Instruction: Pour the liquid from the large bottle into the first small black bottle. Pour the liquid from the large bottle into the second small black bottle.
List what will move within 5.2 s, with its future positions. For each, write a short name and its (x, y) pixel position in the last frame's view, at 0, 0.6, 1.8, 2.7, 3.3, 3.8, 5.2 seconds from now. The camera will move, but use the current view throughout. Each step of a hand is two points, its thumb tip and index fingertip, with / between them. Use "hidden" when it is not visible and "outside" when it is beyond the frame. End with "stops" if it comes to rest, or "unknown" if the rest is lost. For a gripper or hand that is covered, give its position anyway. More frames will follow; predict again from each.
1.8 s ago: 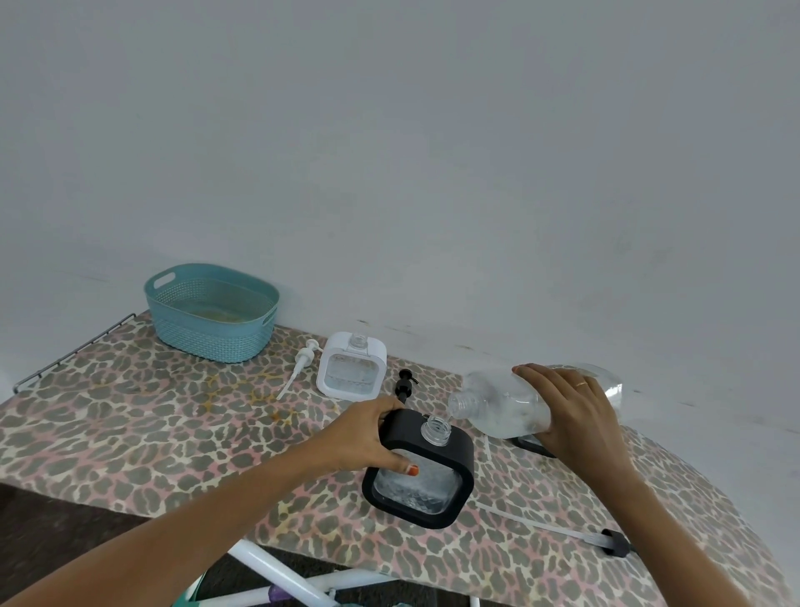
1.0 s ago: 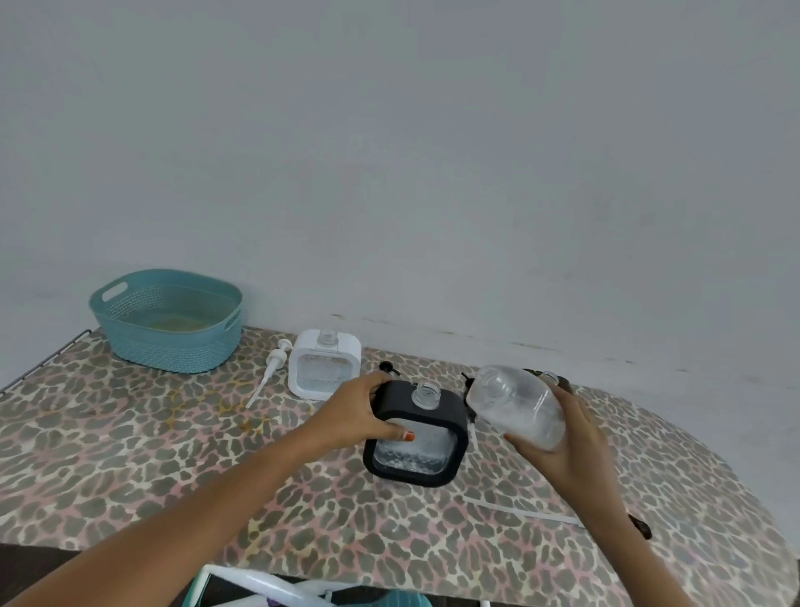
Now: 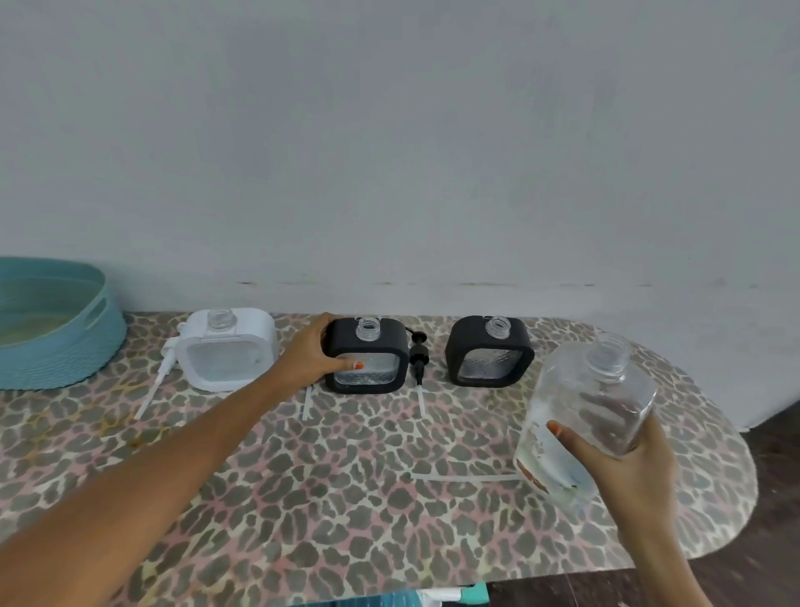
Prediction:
large clear plastic bottle: (581, 428) (629, 451) (694, 489) (500, 471) (338, 419) (367, 388) (398, 370)
small black square bottle: (489, 350) (489, 350) (518, 354) (289, 496) (163, 573) (157, 559) (175, 560)
left hand: (360, 365)/(350, 325) (366, 368)/(341, 312) (507, 358)/(484, 322) (325, 465)/(305, 396) (236, 529)/(228, 450) (236, 514)/(224, 439) (252, 511)/(235, 447)
right hand: (549, 429)/(592, 391) (588, 441)/(646, 406) (649, 482)/(698, 448) (459, 479)/(504, 425) (324, 462)/(350, 375) (374, 417)/(346, 352) (412, 387)/(356, 339)

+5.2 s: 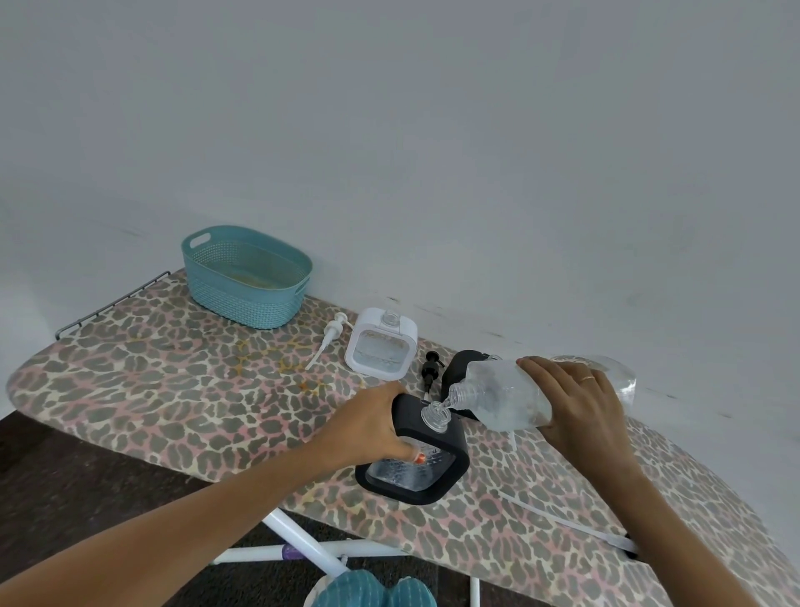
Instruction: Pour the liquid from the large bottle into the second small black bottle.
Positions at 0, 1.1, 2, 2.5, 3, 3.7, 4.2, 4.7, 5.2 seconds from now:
large clear plastic bottle: (544, 393) (555, 391) (562, 391) (564, 388) (568, 385) (569, 381) (572, 375) (572, 369) (575, 360)
small black square bottle: (414, 449) (417, 451) (419, 452) (421, 454) (424, 454) (427, 456) (429, 458) (433, 458) (436, 460)
left hand: (424, 452)/(412, 407) (429, 455)/(415, 406) (430, 456)/(420, 409) (433, 456)/(421, 410) (435, 457)/(421, 410) (440, 461)/(424, 415) (442, 462)/(426, 415) (445, 463)/(429, 415) (446, 465)/(432, 418)
right hand: (541, 412)/(527, 360) (550, 412)/(539, 359) (566, 408)/(544, 359) (570, 408)/(545, 359) (579, 405)/(548, 359) (575, 399)/(543, 356) (575, 387)/(542, 354) (578, 378)/(536, 349) (586, 356)/(536, 344)

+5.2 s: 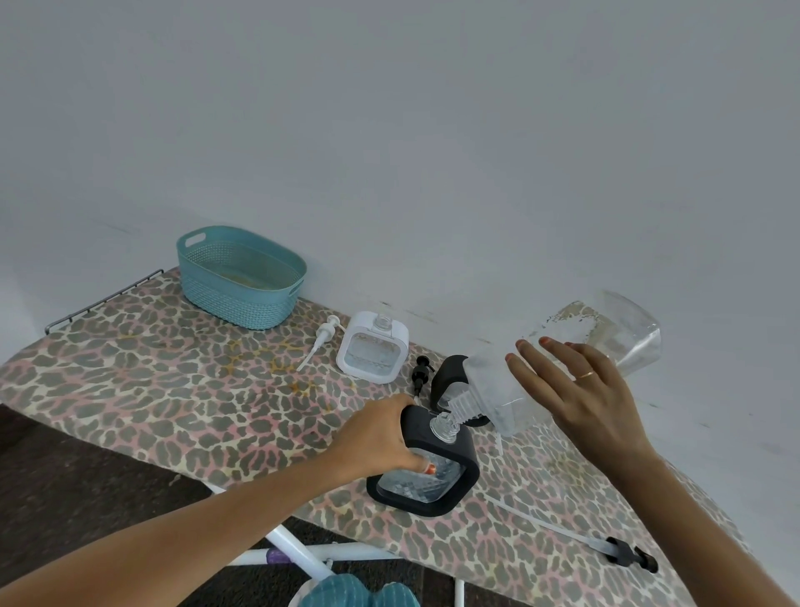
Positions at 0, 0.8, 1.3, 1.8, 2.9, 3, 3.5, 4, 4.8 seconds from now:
large clear plastic bottle: (559, 364) (566, 354) (562, 358) (566, 363) (603, 420) (608, 434) (634, 467) (663, 499) (643, 457)
small black square bottle: (424, 461) (428, 459) (430, 459) (434, 461) (486, 461) (502, 460) (556, 435) (550, 429) (549, 434)
left hand: (434, 466)/(421, 419) (439, 464)/(426, 415) (440, 463)/(429, 412) (446, 469)/(432, 415) (509, 466)/(496, 411) (527, 463)/(510, 411) (580, 435)/(561, 400) (573, 429)/(558, 397) (567, 435)/(558, 404)
right hand: (569, 360)/(522, 348) (548, 359)/(515, 350) (545, 366)/(512, 355) (547, 371)/(519, 358) (639, 414)/(607, 385) (635, 436)/(625, 393) (639, 465)/(690, 444) (668, 471)/(711, 459) (661, 441)/(673, 421)

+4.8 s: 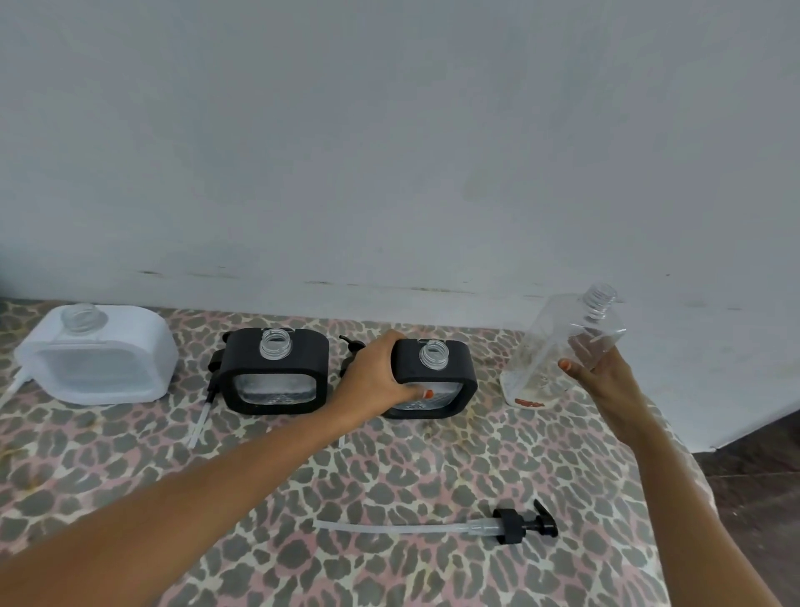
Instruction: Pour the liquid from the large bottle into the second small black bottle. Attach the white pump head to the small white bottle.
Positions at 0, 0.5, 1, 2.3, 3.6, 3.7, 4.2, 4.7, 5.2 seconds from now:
large clear plastic bottle: (562, 350) (548, 366) stops
white pump head: (21, 375) (21, 375) (21, 375) (28, 376) (19, 240) (43, 224) (104, 201) (86, 238) (94, 297)
left hand: (430, 389)/(414, 349) (434, 388)/(420, 326) (391, 391)/(381, 325) outside outside outside (75, 341)/(51, 285) (86, 335)/(75, 292) (81, 336)/(73, 293)
right hand: (553, 358)/(570, 322) (565, 388)/(607, 349) (541, 421)/(543, 410) outside outside/(16, 218) outside/(40, 201) (54, 198)/(105, 173) (41, 245)/(81, 216) (55, 310)/(86, 279)

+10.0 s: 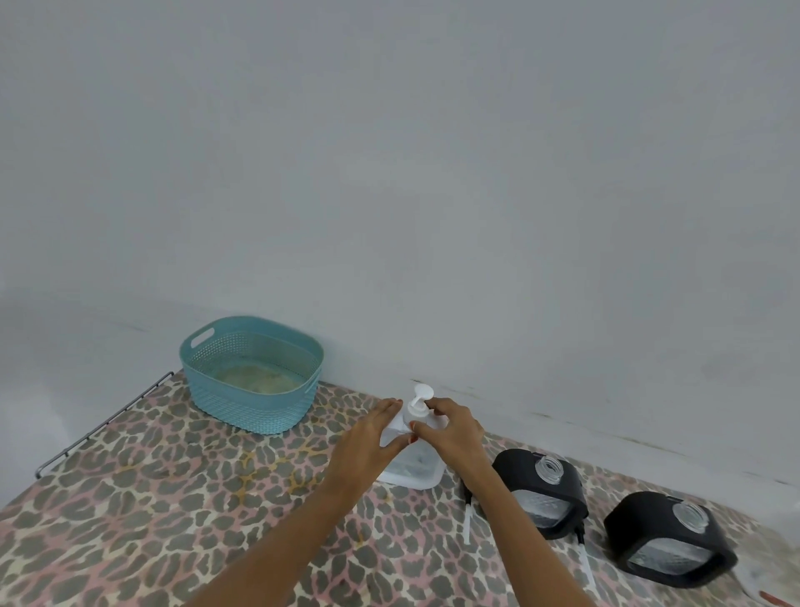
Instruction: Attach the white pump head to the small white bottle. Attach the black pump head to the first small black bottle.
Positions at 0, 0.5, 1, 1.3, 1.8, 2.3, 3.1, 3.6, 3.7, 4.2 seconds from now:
black pump head with short tube: (469, 483) (469, 483) (469, 483) (469, 483) (469, 483) (479, 461) (648, 446) outside hidden hidden
left hand: (414, 430)/(401, 396) (413, 430)/(400, 393) (413, 430)/(403, 401) (415, 431)/(403, 403) (411, 431)/(396, 396) (416, 435)/(398, 400) (407, 435)/(397, 401) (494, 460)/(498, 427) (521, 472)/(517, 420) (547, 484)/(528, 435)
right hand: (412, 420)/(420, 400) (409, 413)/(422, 401) (405, 404)/(420, 411) (406, 406)/(425, 410) (473, 420)/(476, 427) (467, 456)/(471, 453) (503, 389)/(518, 410) (604, 392)/(607, 393) (618, 396)/(622, 393) (616, 406)/(620, 397)

